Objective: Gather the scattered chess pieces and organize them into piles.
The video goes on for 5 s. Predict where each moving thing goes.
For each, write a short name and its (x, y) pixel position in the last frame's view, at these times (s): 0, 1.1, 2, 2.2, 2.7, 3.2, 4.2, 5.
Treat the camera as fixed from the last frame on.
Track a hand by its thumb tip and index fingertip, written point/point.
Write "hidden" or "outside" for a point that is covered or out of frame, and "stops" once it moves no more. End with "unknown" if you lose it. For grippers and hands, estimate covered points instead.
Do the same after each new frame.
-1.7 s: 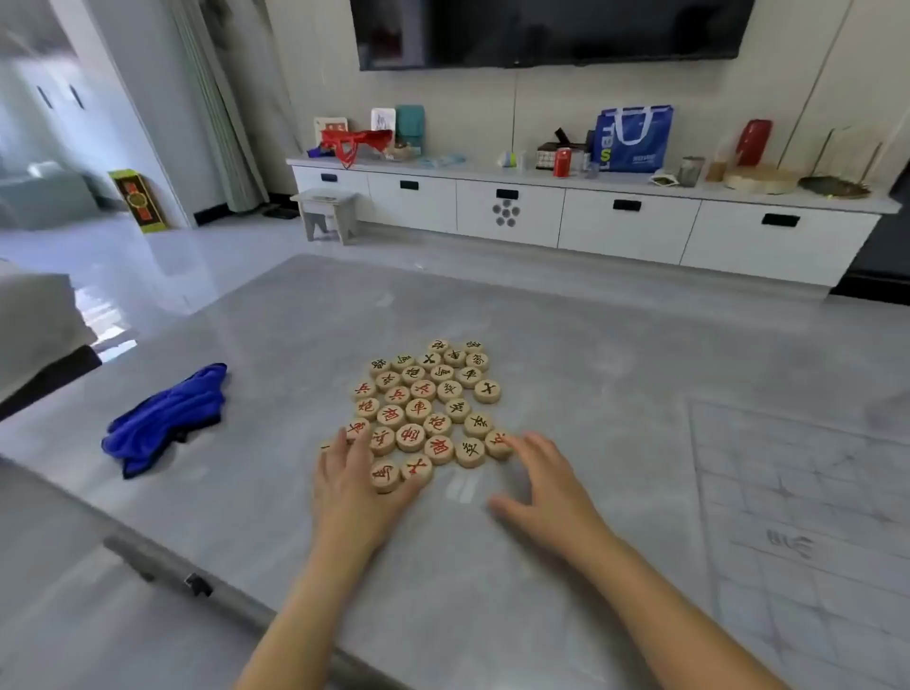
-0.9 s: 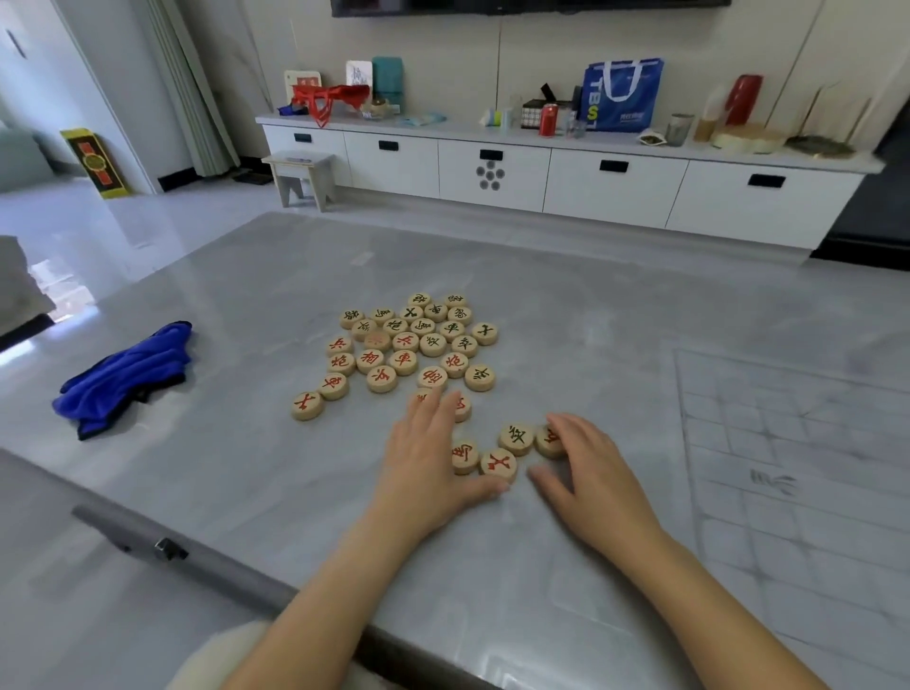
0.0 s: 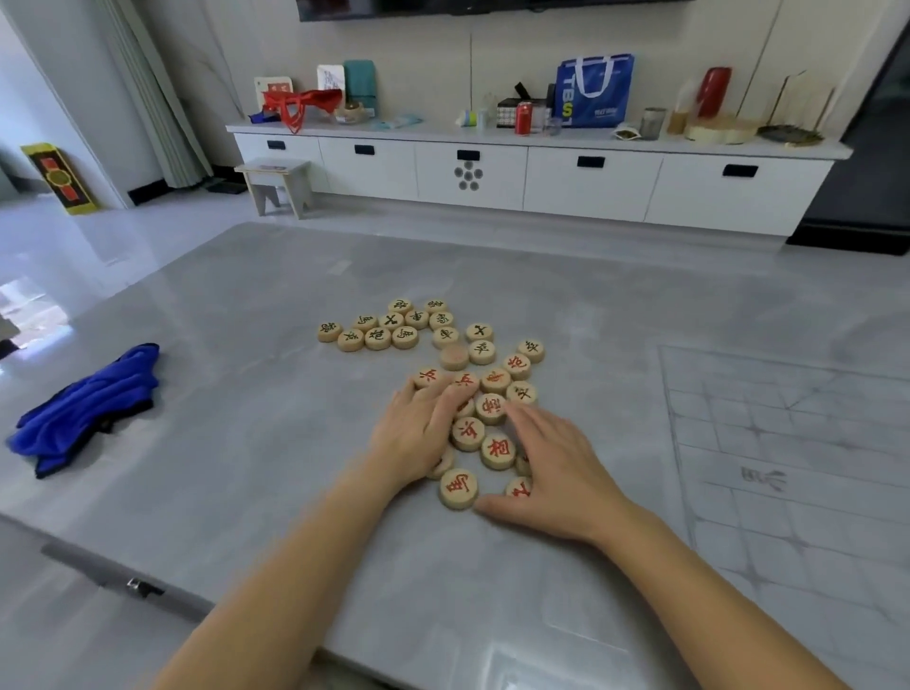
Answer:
red chariot chess piece: hidden (542, 470) (542, 470) (542, 470) (542, 470) (544, 471) (549, 472) (521, 464)
red advisor chess piece: (520, 489) hidden hidden hidden hidden hidden (640, 568) (602, 540)
red horse chess piece: (458, 487) (458, 487) (458, 487) (458, 487) (458, 487) (458, 487) (458, 487) (527, 523)
red advisor chess piece: (279, 427) (279, 427) (279, 427) (279, 427) (279, 427) hidden hidden (510, 497)
black soldier chess piece: (679, 511) (679, 511) (679, 511) (679, 511) (679, 511) (685, 528) (696, 562) (653, 542)
red general chess piece: hidden hidden (626, 438) (626, 438) (662, 447) (649, 437) stops
left hand: (450, 387)/(474, 378) (352, 302)/(339, 295) (514, 337)/(508, 309) (531, 346)/(525, 318) (533, 322)/(519, 304) (514, 285)/(508, 293) (552, 505)/(543, 436) (546, 544)/(513, 442)
right hand: (473, 500)/(502, 393) (546, 335)/(544, 313) (524, 329)/(503, 319) (551, 339)/(515, 329) (636, 360)/(598, 342) unknown

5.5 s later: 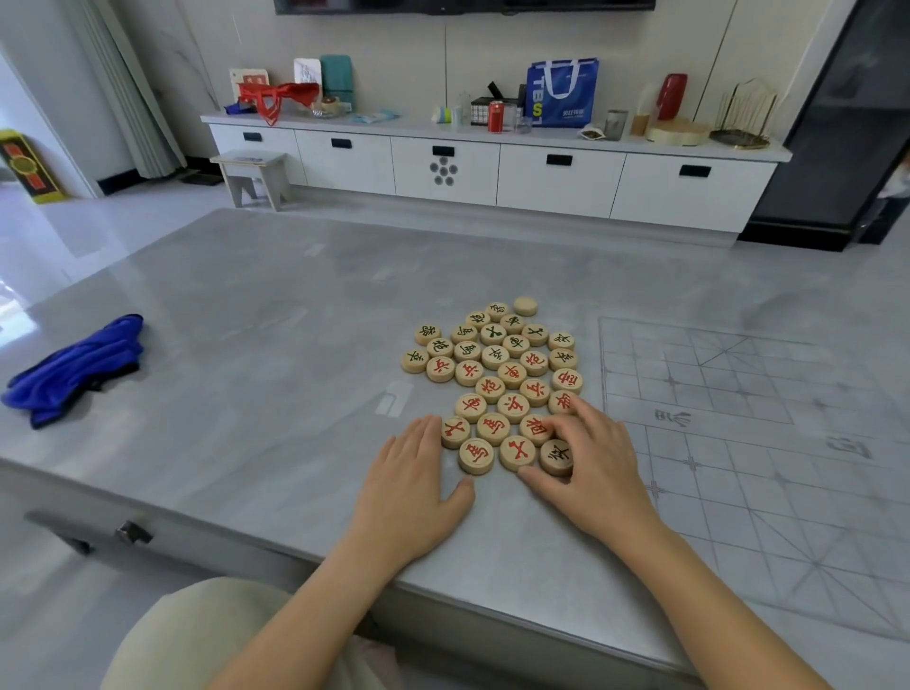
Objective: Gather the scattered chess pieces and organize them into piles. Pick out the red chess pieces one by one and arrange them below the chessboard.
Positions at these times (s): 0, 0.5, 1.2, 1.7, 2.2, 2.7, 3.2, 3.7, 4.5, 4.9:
red chariot chess piece: (471, 407) (471, 407) (545, 414) (626, 555) (620, 556) stops
red horse chess piece: (493, 427) (493, 427) (493, 427) (493, 427) (493, 427) (493, 427) (497, 412) (691, 554) (673, 567) (673, 567)
red soldier chess piece: (563, 403) hidden hidden (572, 430) stops
right hand: (520, 466)/(539, 422) (507, 445)/(535, 390) (524, 429)/(532, 392) (604, 580)/(609, 535) (617, 560)/(624, 496) (510, 448)/(513, 415) (490, 422)/(505, 402) (674, 560)/(681, 534) (671, 519)/(678, 466) (599, 486)/(607, 450)

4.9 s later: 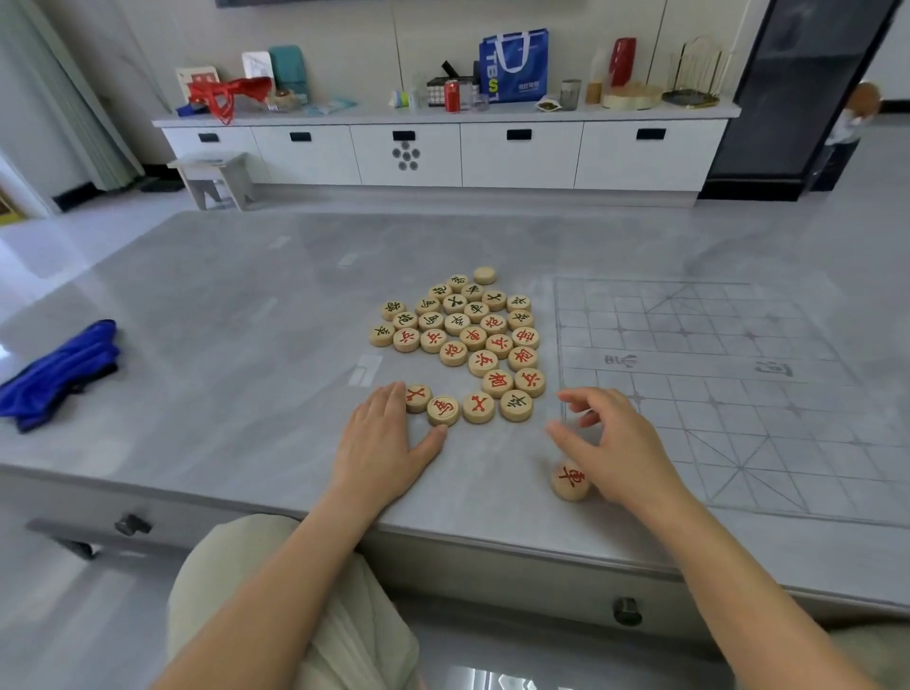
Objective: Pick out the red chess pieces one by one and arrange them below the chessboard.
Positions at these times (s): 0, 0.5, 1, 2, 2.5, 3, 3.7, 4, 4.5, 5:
red elephant chess piece: (498, 381) (498, 381) (498, 381) (671, 466) (665, 491) stops
red advisor chess piece: (478, 407) (478, 407) (478, 407) (478, 407) (478, 407) (478, 407) (478, 407) (478, 407) (560, 389) (708, 497)
left hand: (444, 420)/(402, 376) (442, 420)/(403, 378) (445, 419)/(403, 375) (441, 420)/(401, 379) (442, 418)/(402, 380) (444, 419)/(402, 375) (417, 400)/(407, 376) (422, 389)/(417, 371) (580, 402)/(552, 368) (725, 517)/(708, 462)
right hand: (548, 422)/(556, 391) (644, 417)/(634, 411) (536, 393)/(538, 378) (650, 469)/(670, 457) (637, 511)/(660, 458) (732, 419)/(710, 421) (732, 427)/(735, 425) (736, 432)/(741, 429) (744, 418)/(746, 415) (754, 419)/(756, 412)

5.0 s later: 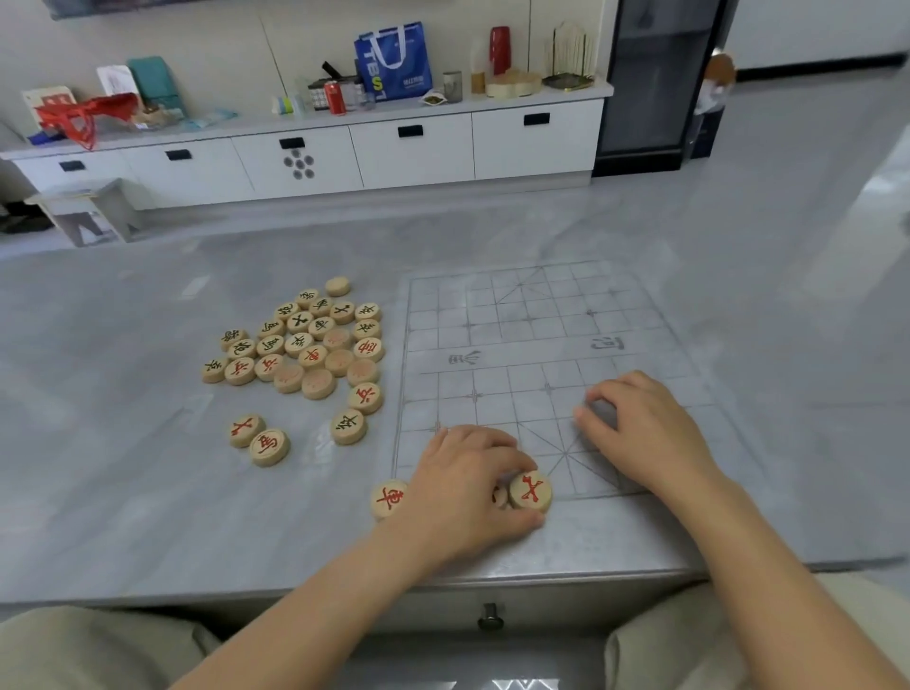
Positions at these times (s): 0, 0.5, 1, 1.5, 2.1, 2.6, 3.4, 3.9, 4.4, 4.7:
red horse chess piece: (269, 447) (269, 447) (291, 431) (316, 422) (316, 422) (316, 422) (316, 422) (314, 425) (395, 389) (645, 427)
red advisor chess piece: (245, 430) (245, 430) (271, 413) (297, 400) stops
left hand: (545, 510)/(536, 454) (408, 446)/(389, 401) (297, 437)/(256, 400) (336, 439)/(282, 383) (338, 432)/(277, 381) (337, 430)/(276, 386) (333, 425)/(275, 384) (340, 431)/(275, 381) (341, 440)/(275, 385) (340, 443)/(280, 413)
right hand: (579, 401)/(587, 392) (569, 411)/(577, 402) (486, 413)/(489, 401) (373, 403)/(380, 376) (347, 424)/(371, 413) (368, 363)/(374, 366) (386, 362)/(385, 359) (311, 415)/(329, 390) (377, 407)/(390, 374) (630, 450)/(639, 419)

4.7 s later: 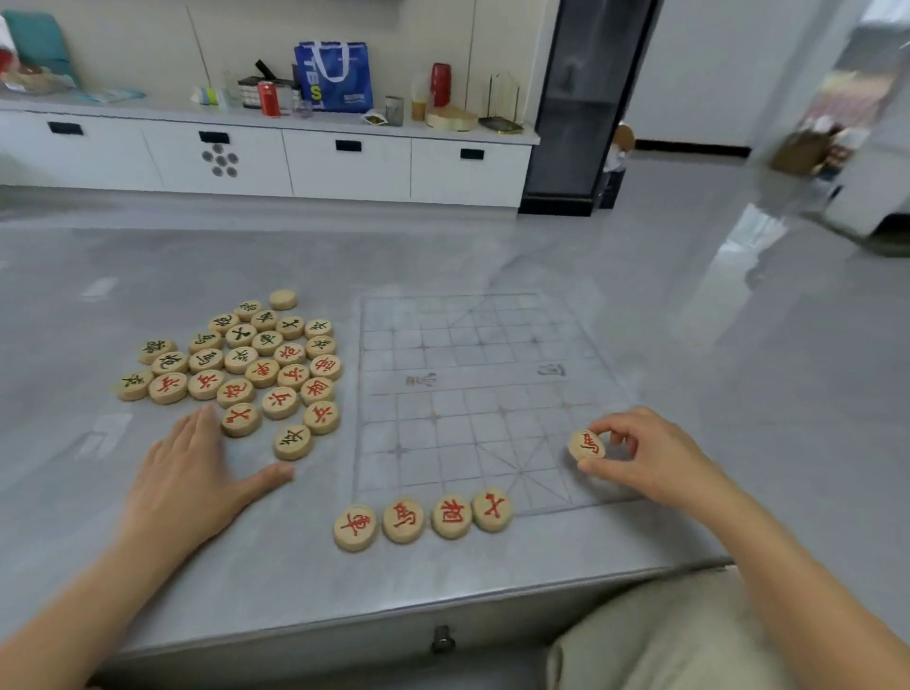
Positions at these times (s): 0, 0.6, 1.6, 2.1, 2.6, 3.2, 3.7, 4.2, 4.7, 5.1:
red horse chess piece: (587, 447) (646, 483) stops
red elephant chess piece: (317, 390) (317, 390) (317, 390) (317, 390) (311, 396) (602, 425) (615, 493) (614, 494) (617, 496) (606, 496)
left hand: (290, 467)/(215, 435) (281, 465)/(215, 456) (290, 454)/(215, 409) (242, 439)/(216, 402) (236, 441)/(213, 401) (231, 451)/(214, 423) (226, 453)/(207, 426) (232, 449)/(208, 415) (228, 454)/(212, 437) (235, 446)/(213, 409)
right hand: (577, 467)/(583, 439) (639, 503)/(635, 470) (397, 441)/(394, 403) (341, 391)/(328, 374) (309, 405)/(314, 376) (583, 433)/(606, 421) (594, 504)/(620, 482) (595, 515)/(621, 483) (594, 513)/(620, 482) (589, 502)/(629, 488)

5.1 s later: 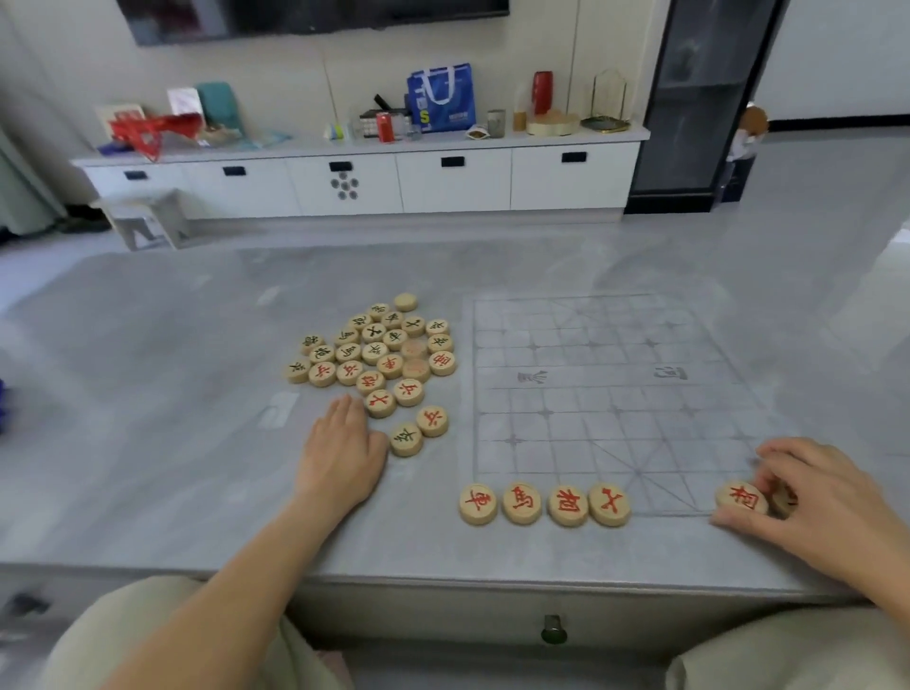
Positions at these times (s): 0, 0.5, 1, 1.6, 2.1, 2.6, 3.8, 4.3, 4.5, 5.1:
red advisor chess piece: (378, 403) (378, 403) (382, 403) (639, 413) (699, 506) hidden hidden hidden hidden hidden
left hand: (374, 425)/(356, 393) (377, 425)/(356, 388) (354, 420)/(345, 388) (354, 425)/(345, 400) (351, 431)/(345, 419) (355, 420)/(346, 393) (362, 417)/(351, 390) stops
right hand: (718, 509)/(767, 501) (590, 428)/(594, 422) (365, 408)/(390, 380) (616, 422)/(642, 417) (678, 538)/(706, 503) (558, 458)/(557, 434) (398, 396)/(402, 370) (419, 396)/(425, 370) (431, 387)/(435, 364) (445, 362)/(441, 338)

